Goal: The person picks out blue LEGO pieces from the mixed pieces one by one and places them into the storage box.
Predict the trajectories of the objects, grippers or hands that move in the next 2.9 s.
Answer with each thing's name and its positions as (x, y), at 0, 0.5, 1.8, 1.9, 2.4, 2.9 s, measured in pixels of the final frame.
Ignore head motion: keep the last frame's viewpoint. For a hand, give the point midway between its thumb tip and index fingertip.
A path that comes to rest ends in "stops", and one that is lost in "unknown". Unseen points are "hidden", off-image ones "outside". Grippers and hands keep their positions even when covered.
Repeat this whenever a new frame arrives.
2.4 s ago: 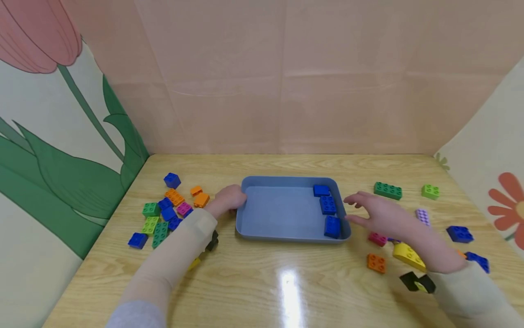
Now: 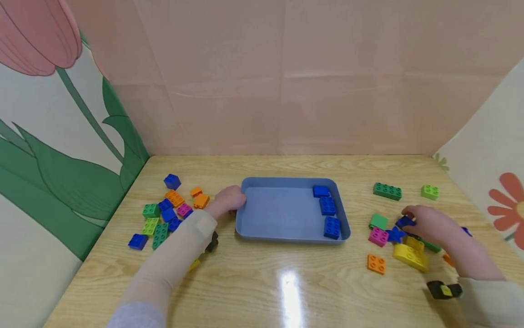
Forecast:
smooth-topped blue brick: (405, 222) (405, 222) (378, 197) (373, 195) (344, 188) (328, 184)
right hand: (417, 224) (418, 224) (387, 199) (381, 197) (354, 191) (339, 187)

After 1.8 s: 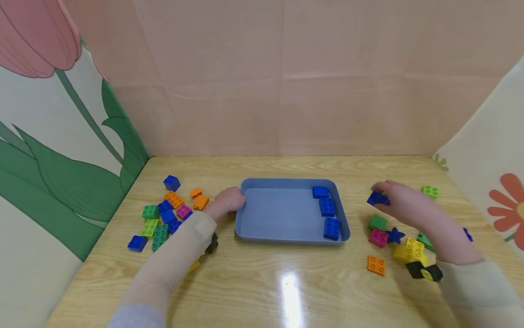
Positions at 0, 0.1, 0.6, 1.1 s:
smooth-topped blue brick: (377, 198) (373, 196) (343, 189) (328, 185)
right hand: (386, 200) (381, 198) (353, 192) (339, 188)

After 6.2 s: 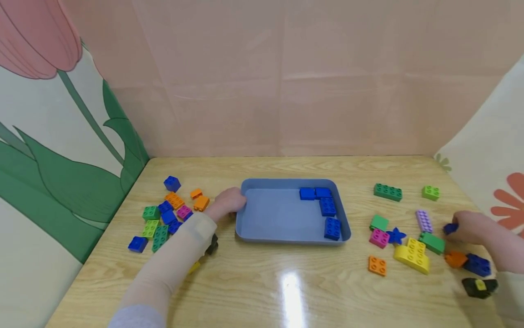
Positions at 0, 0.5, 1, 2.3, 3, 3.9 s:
blue studded brick: hidden hidden (373, 183) (306, 200) (306, 202) (311, 206)

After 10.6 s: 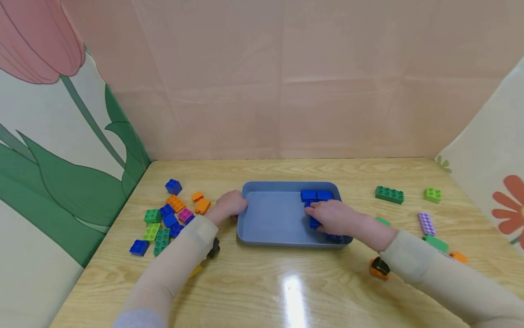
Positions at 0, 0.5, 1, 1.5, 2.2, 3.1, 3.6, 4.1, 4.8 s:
blue star-shaped piece: (399, 238) (399, 238) (399, 238) (399, 238) (399, 238) (399, 238) (397, 235) (399, 229) (401, 220)
right hand: (325, 223) (325, 222) (325, 223) (336, 215) (380, 197) (409, 236) (407, 238) unknown

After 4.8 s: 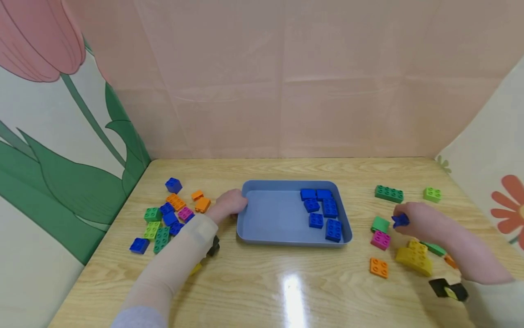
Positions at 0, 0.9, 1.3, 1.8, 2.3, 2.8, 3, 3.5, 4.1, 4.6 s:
blue star-shaped piece: (400, 220) (339, 208) (324, 220) (314, 229) (314, 233) stops
right hand: (408, 227) (348, 213) (332, 224) (326, 233) (327, 238) (324, 236) (324, 230) (352, 193) (352, 202) (350, 206)

